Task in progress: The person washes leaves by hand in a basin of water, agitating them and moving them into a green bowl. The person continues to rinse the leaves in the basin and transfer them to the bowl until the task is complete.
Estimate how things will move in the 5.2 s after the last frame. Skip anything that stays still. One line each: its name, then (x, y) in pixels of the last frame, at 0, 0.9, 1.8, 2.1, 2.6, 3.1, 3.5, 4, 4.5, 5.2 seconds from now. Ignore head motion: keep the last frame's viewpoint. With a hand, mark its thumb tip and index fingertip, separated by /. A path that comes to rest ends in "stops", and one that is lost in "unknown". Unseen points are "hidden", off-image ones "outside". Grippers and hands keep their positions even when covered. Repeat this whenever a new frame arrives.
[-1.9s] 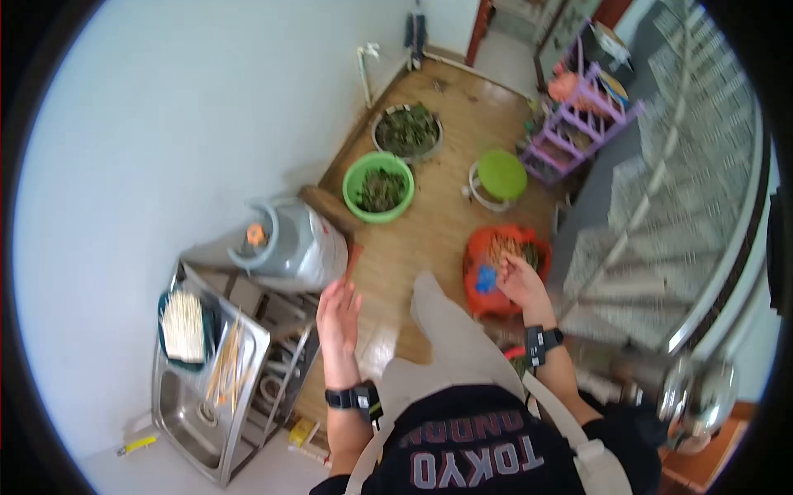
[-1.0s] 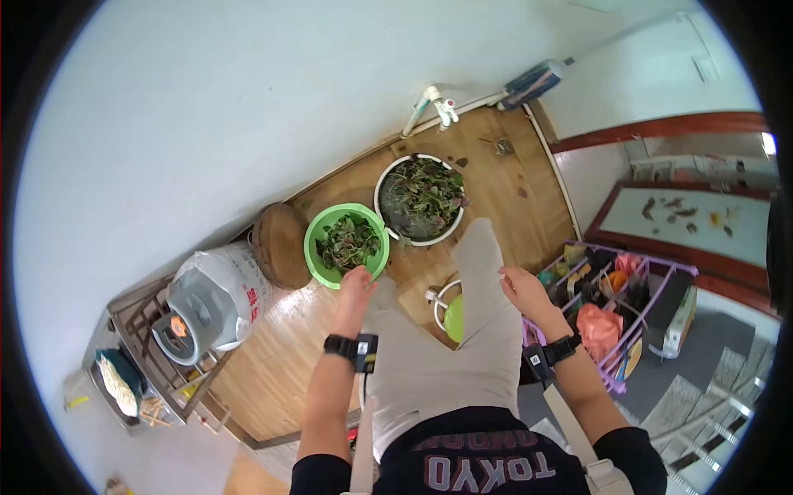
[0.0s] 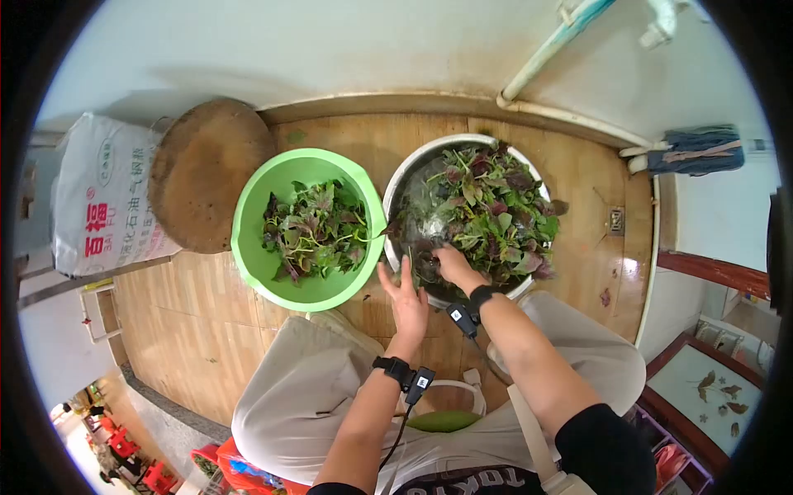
small sprig of leaves: (424, 266) (388, 243) hidden hidden hidden hidden hidden hidden hidden hidden
bunch of green and purple leaves: hidden hidden (458, 264) (460, 270) (442, 255) (445, 268) (451, 263) (475, 261) (407, 259) (307, 241)
left hand: (416, 290)/(397, 265) (360, 255)/(362, 250) (442, 251)/(438, 218) (453, 262)/(439, 235) (438, 247)/(436, 241) (432, 264)/(432, 242) (442, 263)/(442, 244) (468, 272)/(469, 253) (412, 268)/(404, 248) (287, 226)/(276, 240)
right hand: (439, 269)/(435, 254) (443, 270)/(432, 251) (493, 265)/(485, 234) (479, 269)/(480, 239) (446, 270)/(451, 245) (454, 277)/(454, 259) (461, 265)/(459, 254) (483, 276)/(488, 261) (495, 271)/(494, 257) (487, 272)/(479, 261)

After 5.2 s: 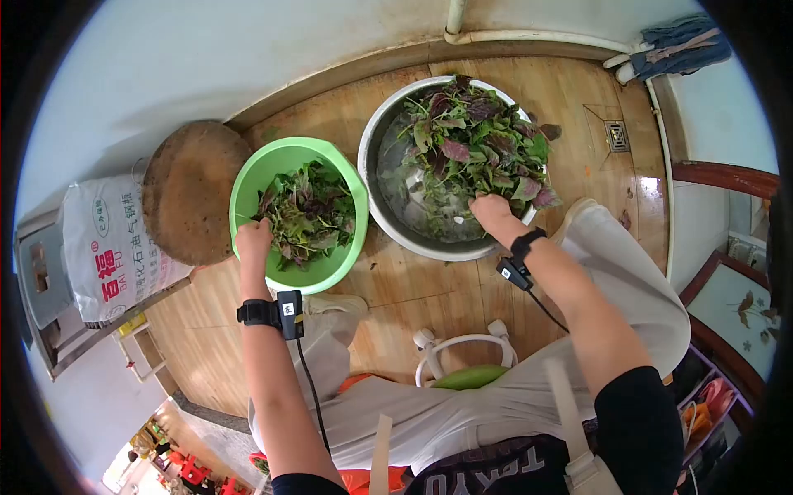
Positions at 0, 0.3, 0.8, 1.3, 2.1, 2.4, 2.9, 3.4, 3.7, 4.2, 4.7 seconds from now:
bunch of green and purple leaves: (451, 208) (429, 211) (435, 201) (432, 205) (443, 210) (443, 222) (443, 220) (444, 201) (450, 210) stops
left hand: (270, 216)/(265, 232) (285, 210)/(285, 204) (416, 202)/(410, 183) (404, 206)/(405, 192) (414, 211)/(411, 185) (436, 231)/(435, 215) (419, 212)/(421, 189) (425, 197)/(418, 178) (409, 201)/(407, 183) (430, 224)/(435, 211) (432, 202)/(422, 182)
right hand: (485, 213)/(474, 203) (443, 211)/(436, 184) (466, 229)/(450, 220) (465, 220)/(455, 214) (469, 224)/(464, 205) (462, 237)/(445, 230) (462, 235)/(463, 211) (463, 204)/(468, 189) (485, 215)/(480, 199) (468, 227)/(456, 222) (463, 231)/(459, 208)

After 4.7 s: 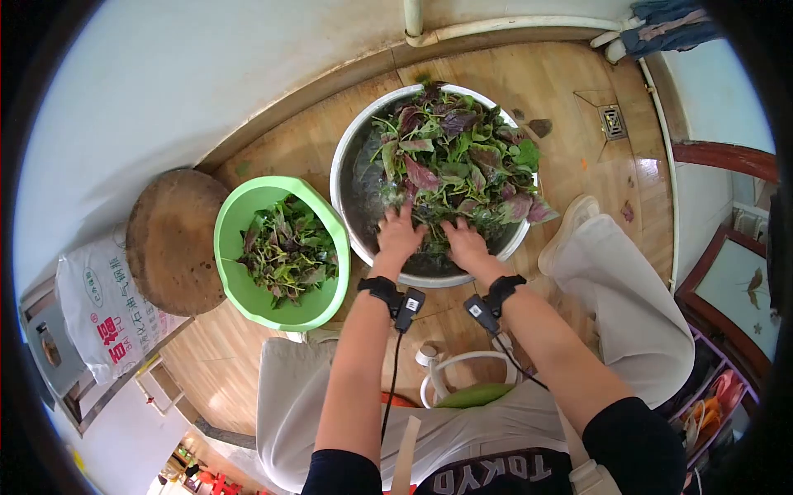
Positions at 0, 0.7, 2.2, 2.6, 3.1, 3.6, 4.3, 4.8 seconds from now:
bunch of green and purple leaves: (432, 235) (413, 240) hidden hidden hidden hidden hidden hidden
bunch of green and purple leaves: hidden hidden (438, 231) (426, 247) (427, 250) (277, 276) hidden hidden
left hand: (416, 226)/(402, 206) (391, 248)/(382, 227) (416, 238)/(410, 215) (410, 238)/(417, 219) (409, 244)/(401, 220) (258, 281)/(238, 260) (367, 251)/(363, 239) (417, 248)/(414, 238)
right hand: (453, 252)/(446, 228) (437, 260)/(438, 231) (458, 248)/(457, 215) (436, 252)/(433, 218) (452, 245)/(440, 222) (450, 222)/(429, 197) (448, 247)/(423, 238) (456, 240)/(444, 234)

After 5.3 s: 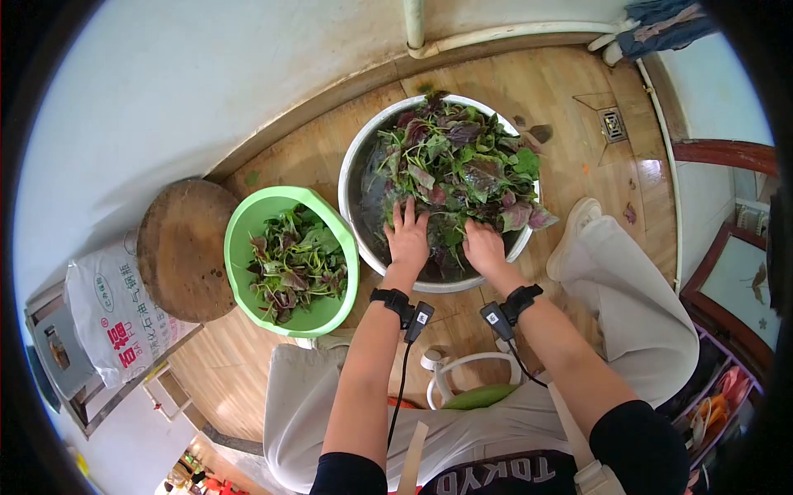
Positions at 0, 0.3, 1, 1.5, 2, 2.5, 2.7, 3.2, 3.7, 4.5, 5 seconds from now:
bunch of green and purple leaves: (444, 238) (439, 245) (441, 246) (425, 251) (372, 248) (300, 264) (305, 265) (304, 251) hidden hidden hidden
bunch of green and purple leaves: hidden hidden hidden hidden hidden hidden hidden (420, 248) (432, 245) (439, 242) (424, 251)
left hand: (418, 232)/(422, 212) (412, 257)/(416, 238) (447, 240)/(436, 229) (414, 251)/(406, 241) (359, 263)/(350, 253) (297, 286)/(269, 268) (300, 276)/(287, 263) (331, 246)/(331, 240) (336, 249)/(321, 231) (444, 232)/(437, 230) (419, 255)/(412, 242)
right hand: (468, 240)/(466, 232) (465, 251)/(458, 243) (443, 256)/(447, 236) (459, 260)/(463, 231) (463, 262)/(468, 230) (438, 256)/(429, 235) (415, 233)/(395, 216) (434, 255)/(424, 250) (477, 256)/(460, 231) (442, 255)/(444, 228) (457, 267)/(451, 239)

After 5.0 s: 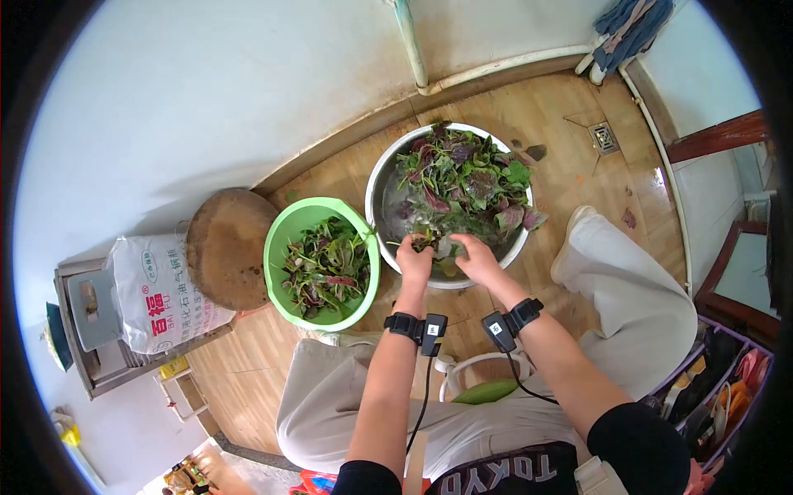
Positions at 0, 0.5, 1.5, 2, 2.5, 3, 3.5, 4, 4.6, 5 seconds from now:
bunch of green and purple leaves: (432, 245) (370, 239) hidden hidden hidden hidden hidden hidden hidden hidden
bunch of green and purple leaves: hidden hidden (441, 233) (456, 234) (427, 244) (451, 238) (432, 240) (450, 249) stops
left hand: (429, 249)/(423, 239) (369, 242)/(357, 227) (385, 238)/(377, 220) (447, 250)/(441, 212) (414, 241)/(410, 228) (441, 263)/(441, 256) (418, 231)/(412, 226) (431, 253)/(431, 247) (441, 256)/(437, 227) (447, 241)/(441, 231)
right hand: (459, 257)/(454, 235) (477, 258)/(475, 245) (447, 247)/(448, 241) (466, 252)/(467, 226) (435, 235)/(443, 229) (470, 252)/(462, 244) (440, 235)/(443, 207) (464, 250)/(461, 242) (464, 262)/(460, 231) (451, 262)/(458, 236)

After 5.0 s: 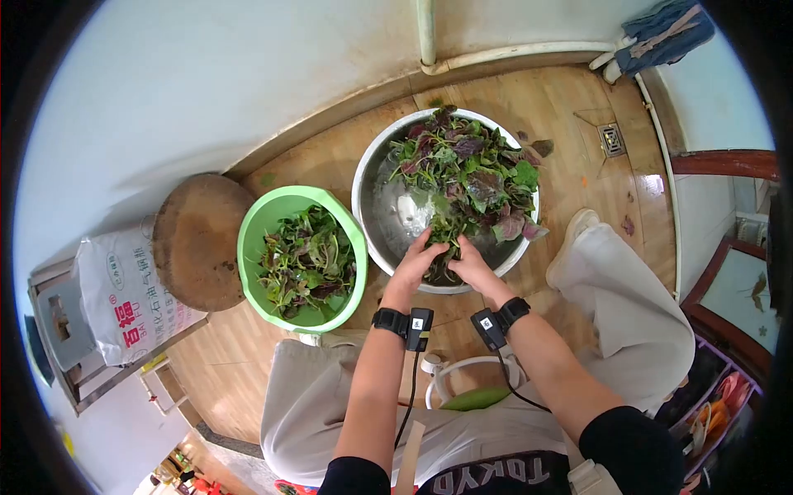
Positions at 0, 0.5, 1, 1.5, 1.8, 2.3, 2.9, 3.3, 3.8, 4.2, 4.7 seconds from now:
bunch of green and purple leaves: (444, 245) (446, 242) (424, 247) (285, 268) (286, 276) (283, 273) hidden hidden hidden hidden hidden
bunch of green and purple leaves: hidden hidden hidden hidden hidden hidden hidden hidden (429, 173) (430, 211) (432, 227)
left hand: (445, 246)/(437, 231) (439, 255)/(429, 224) (412, 260)/(398, 238) (288, 281)/(266, 264) (302, 296)/(267, 281) (284, 275)/(254, 263) (296, 305)/(296, 291) (395, 299)/(402, 293) (380, 275)/(390, 264) (384, 267)/(394, 263) (384, 261)/(396, 262)
right hand: (446, 265)/(454, 236) (455, 289)/(450, 244) (507, 266)/(503, 246) (515, 264)/(506, 275) (515, 267)/(505, 274) (492, 266)/(486, 271) (491, 273)/(484, 280) (446, 263)/(447, 246) (415, 200)/(420, 178) (427, 234)/(416, 223) (434, 253)/(423, 242)

